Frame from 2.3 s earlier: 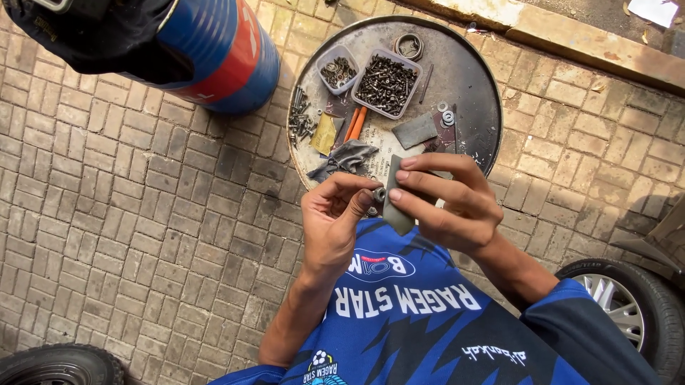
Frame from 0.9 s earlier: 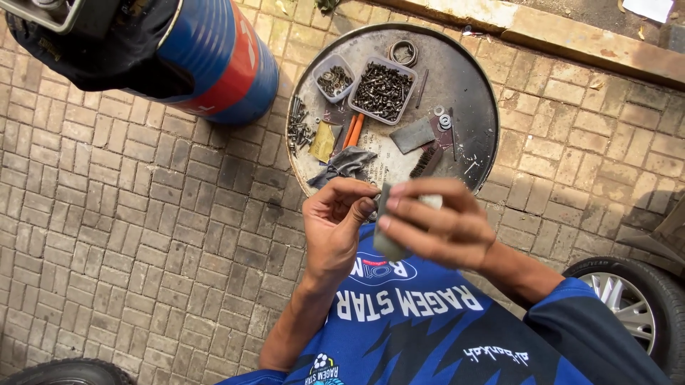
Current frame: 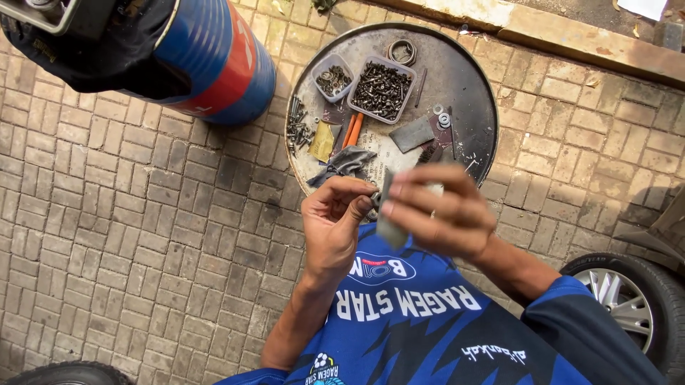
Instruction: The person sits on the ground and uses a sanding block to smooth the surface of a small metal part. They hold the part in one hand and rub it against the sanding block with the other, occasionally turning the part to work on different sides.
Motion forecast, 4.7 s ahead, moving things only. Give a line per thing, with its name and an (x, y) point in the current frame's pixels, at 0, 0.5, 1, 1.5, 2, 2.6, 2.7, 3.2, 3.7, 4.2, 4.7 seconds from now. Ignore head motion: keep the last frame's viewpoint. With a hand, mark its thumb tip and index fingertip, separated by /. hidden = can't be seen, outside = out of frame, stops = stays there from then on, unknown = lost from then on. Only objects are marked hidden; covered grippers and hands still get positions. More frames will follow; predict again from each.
small round metal part: (376, 199) (374, 199) (373, 199) (380, 203) (371, 198) (367, 165) (364, 162) (345, 151) hidden hidden hidden
folded grey sandpaper: (394, 209) (380, 234) (385, 226) (397, 209) (403, 178) (384, 171) (376, 168) (323, 159) (281, 143) (271, 134) (268, 130)
left hand: (370, 193)/(371, 189) (371, 197)/(368, 191) (374, 196)/(369, 193) (380, 202)/(373, 197) (367, 196)/(370, 189) (359, 168)/(363, 157) (359, 167)/(360, 155) (349, 145)/(354, 144) (315, 129)/(325, 135) (300, 124)/(311, 133) (297, 114)/(309, 124)
right hand: (397, 225)/(386, 217) (379, 239)/(372, 240) (390, 231)/(378, 231) (404, 225)/(385, 214) (402, 179)/(389, 177) (384, 166)/(376, 167) (380, 164)/(369, 166) (344, 154)/(317, 153) (296, 158)/(272, 146) (277, 157)/(260, 144) (272, 162)/(253, 143)

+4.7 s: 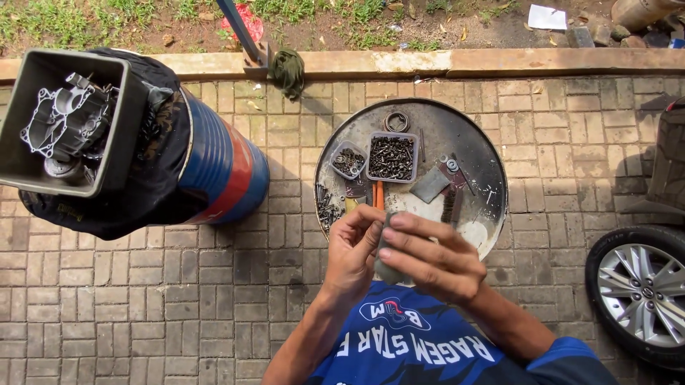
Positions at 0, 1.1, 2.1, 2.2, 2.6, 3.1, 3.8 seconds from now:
small round metal part: hidden (402, 217) (404, 209) (405, 209) hidden hidden (400, 203)
folded grey sandpaper: (391, 246) (419, 220) (421, 220) (428, 206) (409, 219) (409, 222) (418, 198)
left hand: (383, 218)/(391, 221) (400, 209)/(407, 213) (400, 201)/(407, 207) (402, 200)/(408, 204) (398, 196)/(404, 200) stops
right hand: (410, 273)/(377, 259) (437, 231)/(404, 223) (429, 235)/(402, 225) (441, 222)/(413, 211) (417, 233)/(395, 229) (417, 243)/(394, 231) (427, 224)/(401, 207)

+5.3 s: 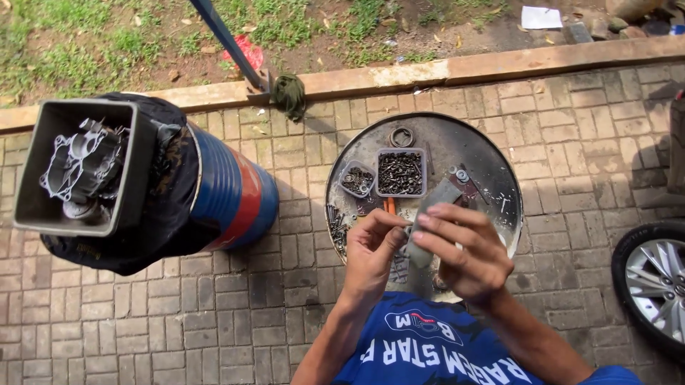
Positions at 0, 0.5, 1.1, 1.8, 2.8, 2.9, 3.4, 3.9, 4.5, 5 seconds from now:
small round metal part: (409, 230) (405, 229) (404, 217) (406, 210) (406, 213) (408, 211) (405, 214) (400, 211) (405, 212) (409, 213)
folded grey sandpaper: (424, 234) (418, 231) (421, 214) (418, 215) (420, 217) (419, 227) (419, 228) (416, 216) (409, 229) (426, 215)
left hand: (408, 225)/(411, 222) (403, 230)/(401, 224) (403, 214)/(401, 210) (407, 208)/(405, 204) (406, 211)/(407, 206) (409, 208)/(408, 202) (405, 202)/(408, 201) (397, 204)/(402, 205) (401, 202)/(405, 202) (409, 206)/(411, 206)
right hand: (439, 244)/(411, 237) (434, 234)/(405, 238) (438, 223)/(408, 220) (436, 224)/(405, 221) (440, 225)/(412, 224) (428, 235)/(404, 241) (433, 231)/(405, 235) (422, 225)/(399, 223) (424, 237)/(399, 237) (446, 223)/(413, 219)

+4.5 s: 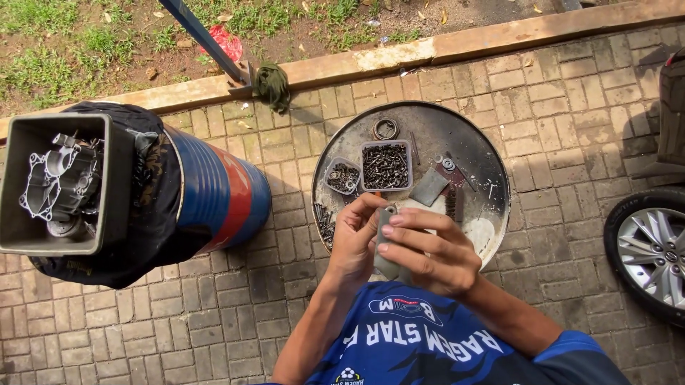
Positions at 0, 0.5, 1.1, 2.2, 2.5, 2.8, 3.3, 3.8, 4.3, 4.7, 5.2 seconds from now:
folded grey sandpaper: (386, 244) (404, 228) (389, 253) (389, 239) (398, 235) (407, 223) (396, 236) (400, 236) (394, 245) (409, 223) (415, 210)
left hand: (383, 208)/(387, 206) (390, 213)/(392, 211) (386, 216)/(389, 213) (382, 213)/(385, 207) (386, 214)/(385, 208) (393, 220)/(388, 212) (390, 220)/(386, 213) (384, 217)/(387, 213) (391, 222)/(387, 217) (392, 223)/(387, 217) (392, 227)/(392, 222)
right hand: (402, 251)/(377, 252) (424, 236)/(390, 232) (403, 265)/(378, 263) (408, 248)/(377, 248) (416, 246)/(387, 241) (424, 231)/(394, 225) (414, 248)/(386, 241) (415, 243)/(387, 242) (407, 262)/(383, 255) (423, 235)/(396, 227) (431, 214)/(403, 208)

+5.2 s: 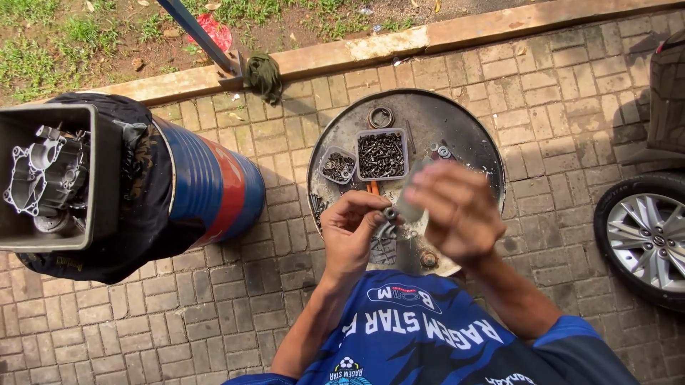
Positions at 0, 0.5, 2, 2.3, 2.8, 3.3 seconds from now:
small round metal part: (390, 213) (385, 208) (379, 201) (382, 202) (384, 207) (384, 209)
folded grey sandpaper: (414, 194) (423, 184) (420, 192) (411, 196) (397, 212) (399, 215)
left hand: (391, 212)/(390, 207) (386, 214)/(384, 202) (375, 201)/(382, 190) (377, 203)/(381, 192) (381, 208)/(382, 197) (383, 209)/(384, 200)
right hand: (430, 197)/(402, 192) (418, 188)/(422, 160) (406, 200)/(416, 192) (404, 195)/(401, 205) (406, 219)/(386, 217) (412, 222)/(386, 219)

